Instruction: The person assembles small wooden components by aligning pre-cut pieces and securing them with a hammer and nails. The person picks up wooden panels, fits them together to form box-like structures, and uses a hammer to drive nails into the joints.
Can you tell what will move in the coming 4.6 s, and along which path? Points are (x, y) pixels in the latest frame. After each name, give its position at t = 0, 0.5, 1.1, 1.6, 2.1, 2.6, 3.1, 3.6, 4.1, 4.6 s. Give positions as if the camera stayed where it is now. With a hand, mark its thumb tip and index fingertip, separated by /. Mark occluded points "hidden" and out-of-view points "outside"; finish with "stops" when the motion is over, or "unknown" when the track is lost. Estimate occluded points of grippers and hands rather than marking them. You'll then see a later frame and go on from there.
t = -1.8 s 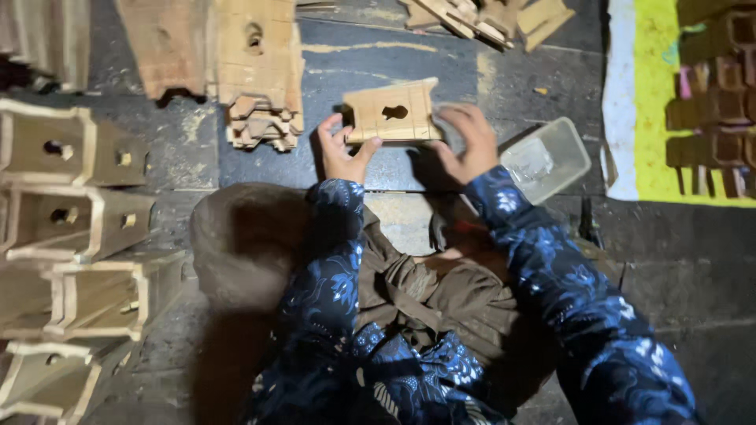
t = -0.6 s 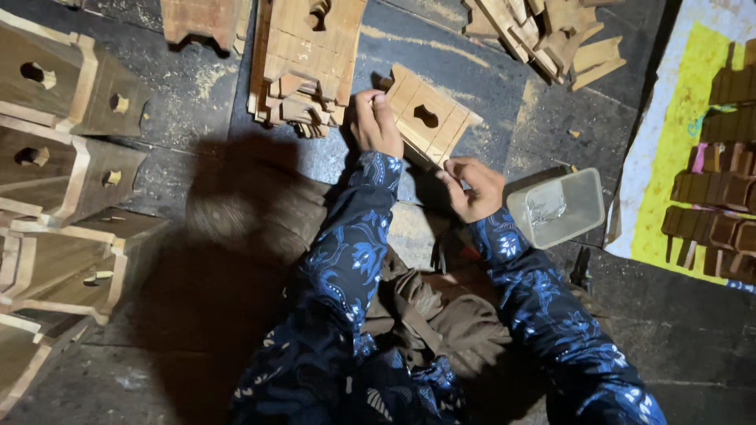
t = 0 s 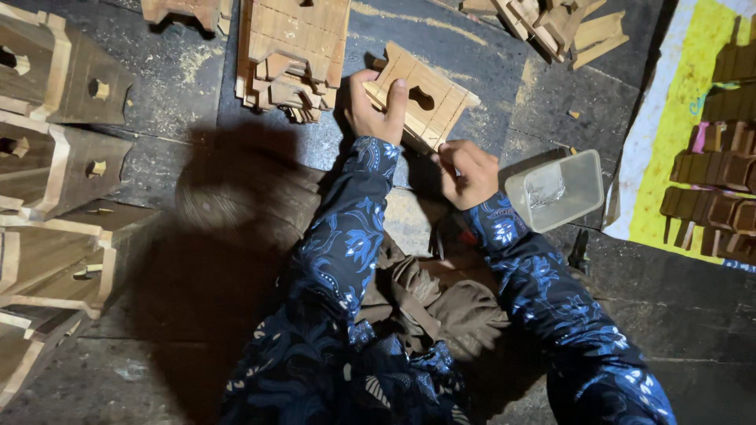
claw hammer with red and black handle: (458, 235) (458, 235) (455, 219) (482, 207) (495, 161) (461, 172) (464, 170) (511, 173) (513, 182) (496, 178)
right hand: (437, 155)/(443, 158) (439, 154)/(446, 157) (453, 217)/(471, 188) (485, 229)/(494, 203) (492, 180)/(513, 153) (463, 184)/(466, 173) (465, 185)/(466, 173) (504, 198)/(500, 189) (494, 203)/(510, 208) (492, 195)/(491, 186)

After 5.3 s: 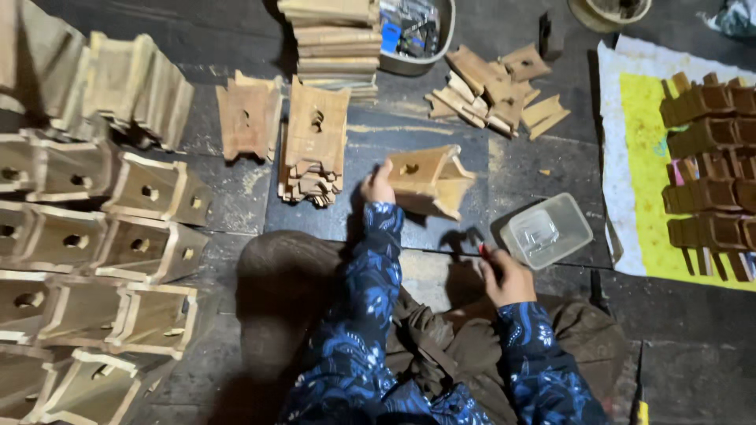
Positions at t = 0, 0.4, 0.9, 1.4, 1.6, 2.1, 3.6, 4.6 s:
tapered wooden box with keyhole cutouts: (428, 181) (444, 208) (491, 247) (451, 216) (434, 211) (432, 203) (422, 210) (421, 210)
claw hammer with red and black handle: (480, 248) (455, 293) stops
left hand: (391, 162)/(386, 172) (408, 161)/(413, 183) (418, 184)/(426, 186) (440, 242)/(418, 193) (426, 241)/(408, 191) (422, 240)/(422, 185) (410, 249)/(379, 188) (411, 248)/(384, 192)
right hand: (479, 263)/(485, 256) (479, 285)/(513, 239) (478, 303)/(561, 263) (477, 272)/(493, 231) (530, 227)/(539, 202) (528, 229)/(527, 225) (556, 220)/(555, 205) (550, 215)/(551, 206)

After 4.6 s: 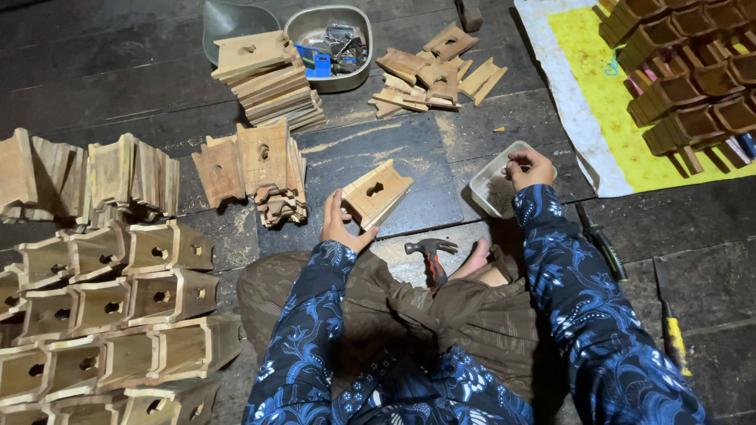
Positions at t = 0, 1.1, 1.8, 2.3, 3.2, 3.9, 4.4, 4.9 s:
tapered wooden box with keyhole cutouts: (376, 195) (374, 195) (374, 196) (374, 194) (369, 190) (367, 185) stops
small metal nail: (516, 169) (515, 160) (518, 153) (504, 159) (371, 200) (360, 206) hidden hidden
left hand: (377, 231)/(339, 189) (375, 231)/(341, 191) (375, 231)/(341, 191) (374, 230)/(341, 191) (372, 227)/(343, 185) (368, 223)/(334, 179) (362, 223)/(336, 169) (368, 225)/(343, 168)
right hand: (508, 165)/(506, 156) (515, 157)/(515, 152) (515, 152)/(517, 149) (505, 160)/(499, 155) (373, 205)/(369, 193) (370, 209)/(368, 209) (359, 213)/(347, 176) (361, 198)/(346, 161)

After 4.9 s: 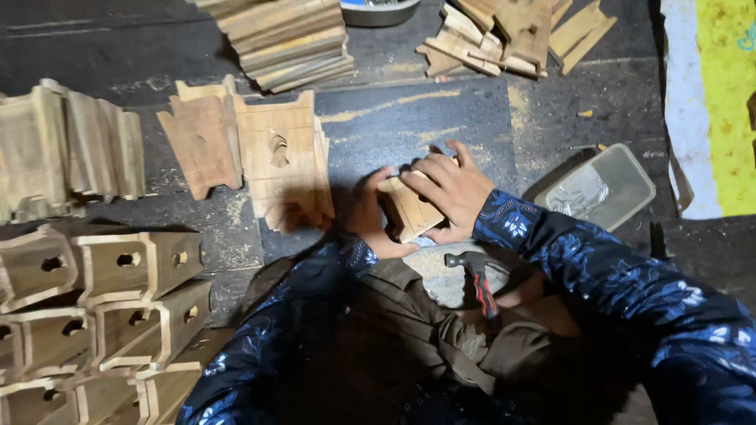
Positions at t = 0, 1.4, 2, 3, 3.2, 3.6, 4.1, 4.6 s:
tapered wooden box with keyhole cutouts: (416, 201) (418, 207) (429, 193) (417, 192) (424, 185) stops
claw hammer with red and black handle: (480, 283) (480, 283) (493, 270) (441, 179) (434, 194) (434, 206) (452, 201) (491, 233)
left hand: (415, 249)/(388, 169) (419, 239)/(393, 188) (438, 223)/(399, 177) (443, 220)/(400, 172) (442, 220)/(394, 175) (429, 219)/(387, 182) (429, 222)/(387, 181) (435, 220)/(397, 175)
right hand: (420, 232)/(401, 175) (425, 237)/(399, 179) (481, 300)/(507, 253) (423, 209)/(436, 187) (430, 223)/(440, 203) (433, 224)/(436, 217) (438, 224)/(446, 216) (490, 255)/(500, 222)

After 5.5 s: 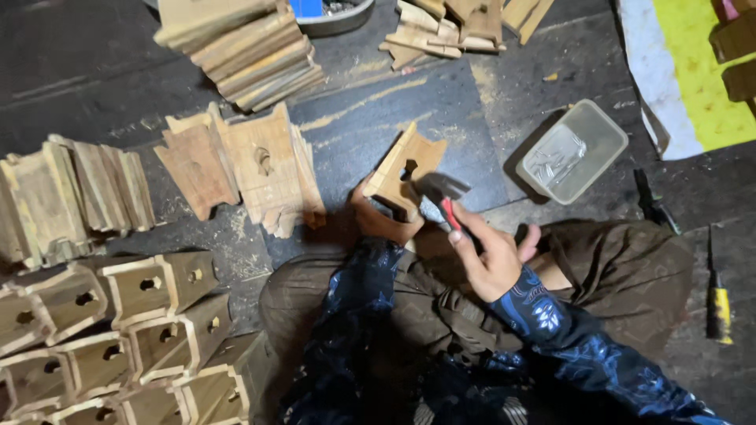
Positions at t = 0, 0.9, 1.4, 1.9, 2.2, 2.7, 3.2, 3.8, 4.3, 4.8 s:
tapered wooden box with keyhole cutouts: (405, 174) (406, 169) (405, 176) (406, 169) (401, 186) (402, 175) (428, 176) (457, 241) (446, 219) (428, 197)
claw hammer with red and black handle: (449, 211) (462, 208) (449, 219) (451, 212) (455, 220) (489, 211) (484, 255) stops
left hand: (410, 185)/(372, 175) (413, 199)/(370, 189) (412, 195)/(370, 189) (417, 187)/(373, 184) (415, 186)/(370, 187) (411, 222)/(348, 177) (430, 220)/(410, 143) (431, 273)/(430, 239) (427, 263)/(417, 204) (435, 227)/(410, 171)
right hand: (455, 235)/(451, 204) (470, 241)/(467, 214) (457, 243)/(453, 215) (460, 234)/(457, 212) (460, 246)/(457, 221) (496, 240)/(496, 217) (529, 221)/(534, 204) (535, 170)/(536, 158) (545, 136)/(539, 129) (550, 123)/(547, 114)

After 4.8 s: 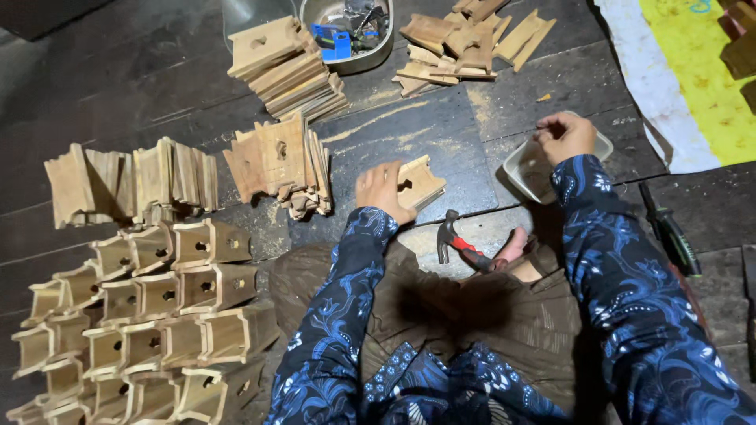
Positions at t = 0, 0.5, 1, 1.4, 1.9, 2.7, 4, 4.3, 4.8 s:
small metal nail: (537, 131) (526, 141) (541, 136) (547, 114) (549, 128) (553, 147) (421, 197) (421, 196) (415, 195)
right hand: (542, 133)/(538, 125) (532, 143)/(537, 135) (541, 129)/(549, 121) (541, 111)/(546, 122) (541, 174)/(545, 171) (554, 149)/(553, 144) (419, 197)/(420, 191) stops

